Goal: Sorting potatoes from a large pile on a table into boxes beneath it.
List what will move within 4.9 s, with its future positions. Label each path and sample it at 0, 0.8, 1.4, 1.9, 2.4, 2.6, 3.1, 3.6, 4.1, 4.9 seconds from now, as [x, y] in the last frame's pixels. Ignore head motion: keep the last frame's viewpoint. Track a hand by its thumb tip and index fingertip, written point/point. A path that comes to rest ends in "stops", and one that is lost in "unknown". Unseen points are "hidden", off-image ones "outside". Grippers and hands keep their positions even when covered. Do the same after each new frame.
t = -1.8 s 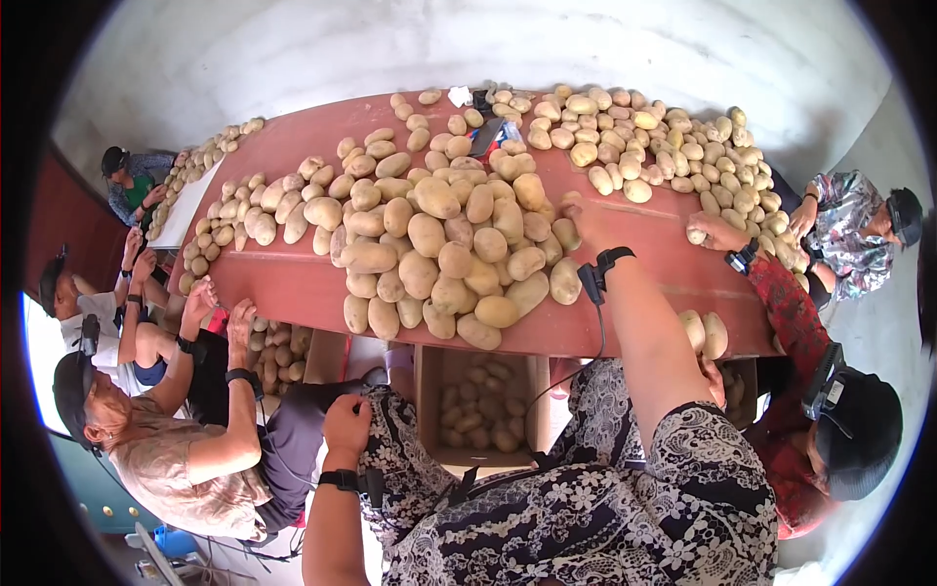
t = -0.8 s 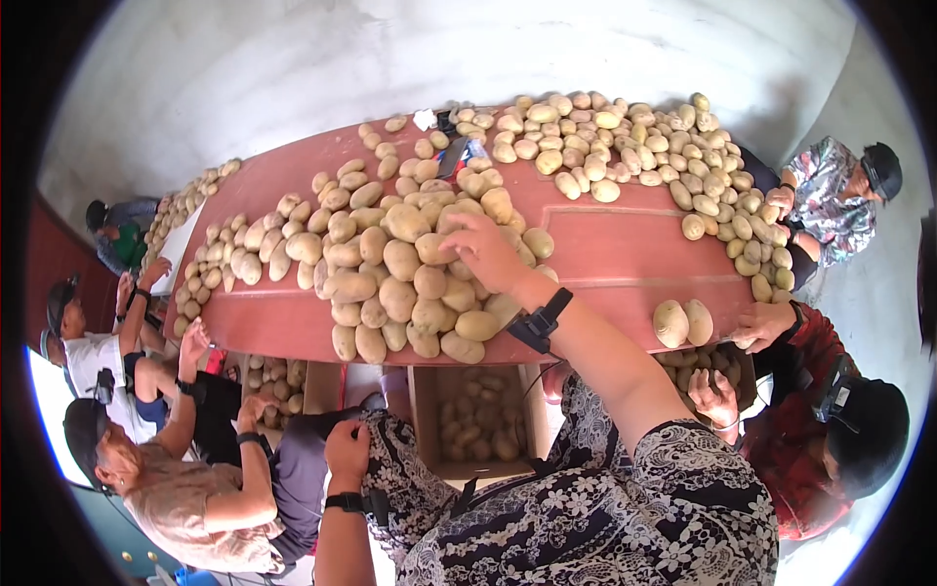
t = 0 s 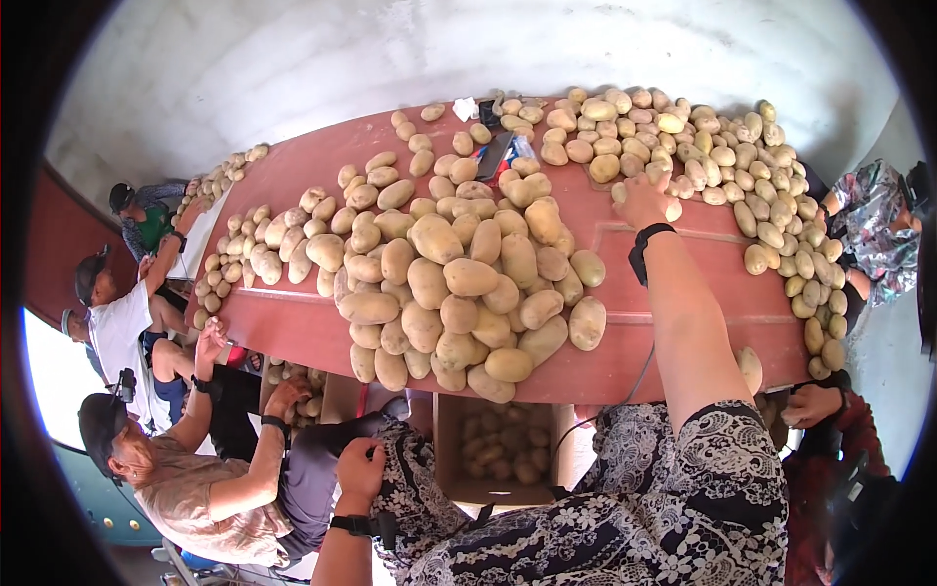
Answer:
oval tan potato: [619, 192] [633, 258] [632, 299] [568, 383] [545, 379] stops
yellowish potato: hidden hidden hidden hidden hidden hidden [584, 315] [603, 167] [599, 172] [565, 193]
pale oval potato: [668, 208] [688, 243] [692, 246] [692, 246] [692, 246] [692, 246] [692, 246] hidden hidden hidden
small pale potato: hidden hidden [689, 291] [699, 343] [699, 343] [699, 343] hidden hidden hidden hidden
right hand: [617, 212]/[628, 182] [629, 271]/[646, 245] [635, 316]/[648, 290] [580, 385]/[587, 355] [560, 384]/[568, 348] [572, 378]/[584, 340] [570, 338]/[577, 314] [598, 182]/[610, 166] [598, 183]/[612, 160] [566, 210]/[578, 186]

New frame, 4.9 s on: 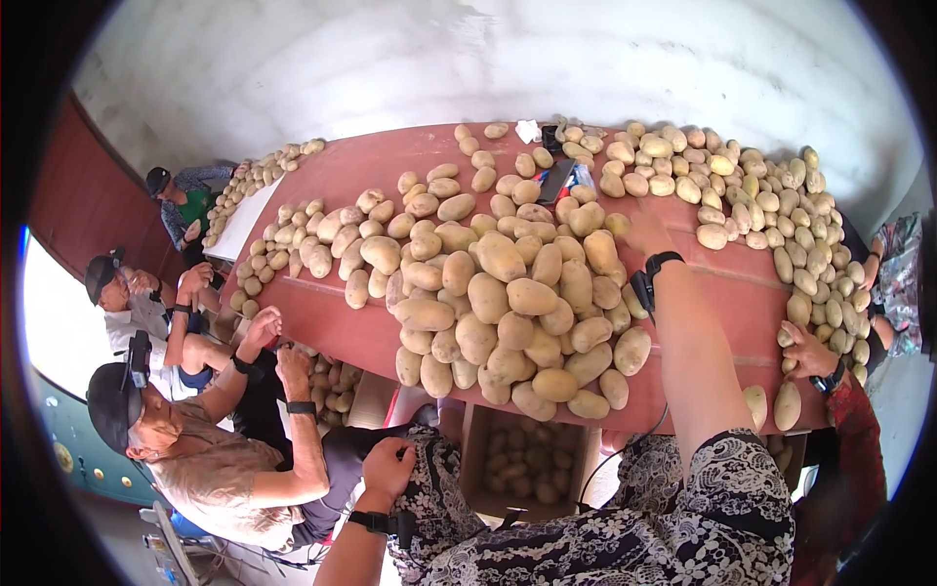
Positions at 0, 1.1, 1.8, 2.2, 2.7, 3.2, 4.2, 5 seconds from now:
yellowish potato: [618, 224] hidden hidden hidden hidden [704, 335] [698, 346] [707, 345]
small pinkish potato: hidden [699, 289] [695, 325] [674, 383] hidden hidden [717, 404] [717, 404]
left hand: [412, 450]/[410, 447] [409, 448]/[407, 443] [408, 447]/[406, 443] [418, 444]/[415, 439] [418, 446]/[416, 440] [421, 447]/[418, 441] [441, 444]/[436, 440] [453, 441]/[448, 437]
right hand: [618, 241]/[630, 219] [699, 351]/[699, 349] [692, 332]/[690, 299] [668, 361]/[689, 320] [655, 371]/[669, 330] [690, 358]/[705, 316] [690, 358]/[706, 323] [703, 371]/[715, 364]

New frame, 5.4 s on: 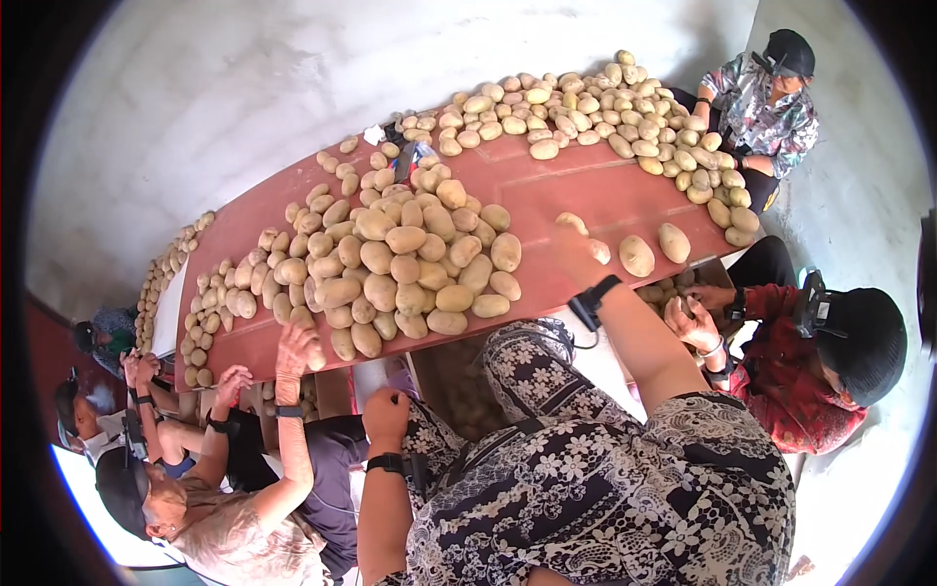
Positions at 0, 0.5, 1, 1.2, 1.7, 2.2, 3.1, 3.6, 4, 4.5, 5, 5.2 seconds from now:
pale blotchy potato: [559, 247] [521, 241] [575, 259] [568, 260] hidden hidden [536, 256] [569, 255] [562, 253] [577, 258] [582, 265] [582, 265]
right hand: [543, 246]/[553, 237] [517, 258]/[529, 233] [526, 277]/[523, 258] [500, 278]/[496, 266] [540, 254]/[540, 240] [543, 255]/[539, 237] [543, 268]/[542, 242] [588, 250]/[596, 236] [559, 269]/[574, 240] [569, 270]/[593, 240] [499, 310]/[498, 300] [496, 302]/[501, 291]

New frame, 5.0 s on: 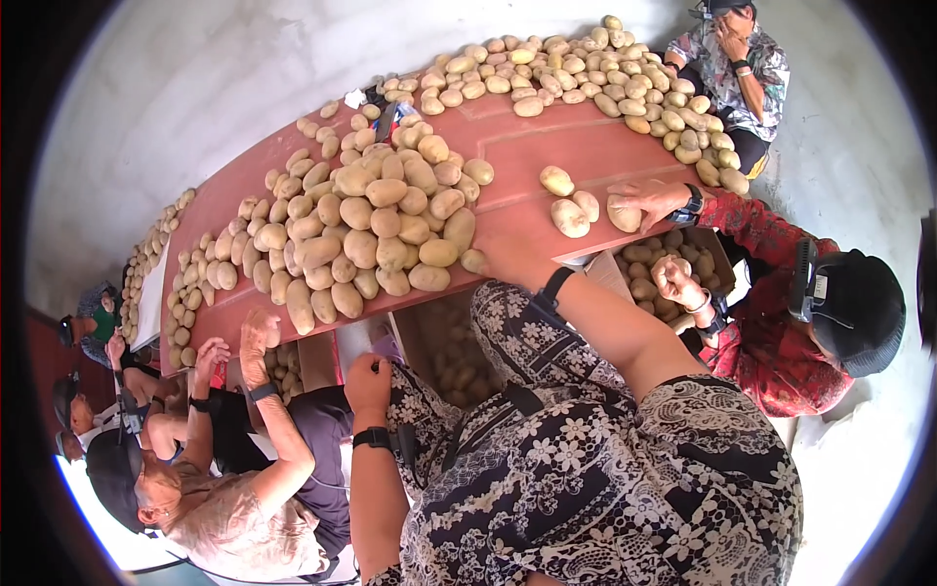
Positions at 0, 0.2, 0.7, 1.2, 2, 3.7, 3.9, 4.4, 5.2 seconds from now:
oval tan potato: [474, 261] [482, 252] [536, 182] [557, 187] stops
long tan potato: [458, 230] [458, 230] [458, 230] [462, 223] [530, 196] stops
smooth tan potato: [438, 252] [438, 252] [438, 252] [438, 252] [509, 222] [527, 234] [527, 233] [537, 213] [534, 238]
greenish tan potato: [477, 171] [477, 171] [477, 171] [477, 171] [477, 171] [477, 171] [477, 171] [477, 171] [542, 164]
right hand: [484, 267]/[484, 257] [482, 258]/[486, 247] [526, 203]/[525, 191] [460, 235]/[472, 220] [514, 243]/[510, 219] [531, 244]/[525, 229] [532, 246]/[525, 228] [516, 226]/[512, 209] [531, 156]/[536, 149]

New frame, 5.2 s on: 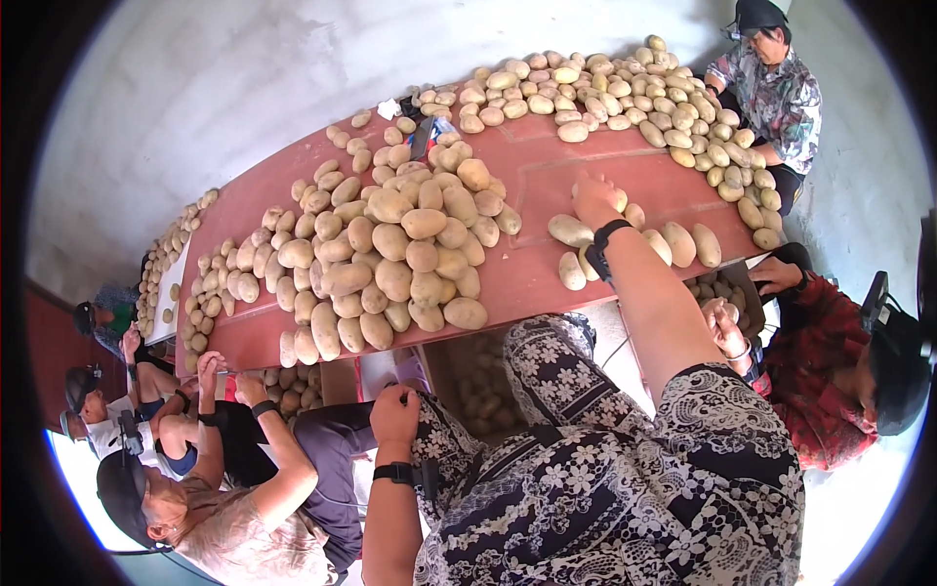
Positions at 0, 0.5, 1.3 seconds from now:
small tan potato: [507, 220] [509, 213] [555, 202]
right hand: [572, 186]/[578, 177] [506, 222]/[509, 212] [514, 205]/[513, 184]

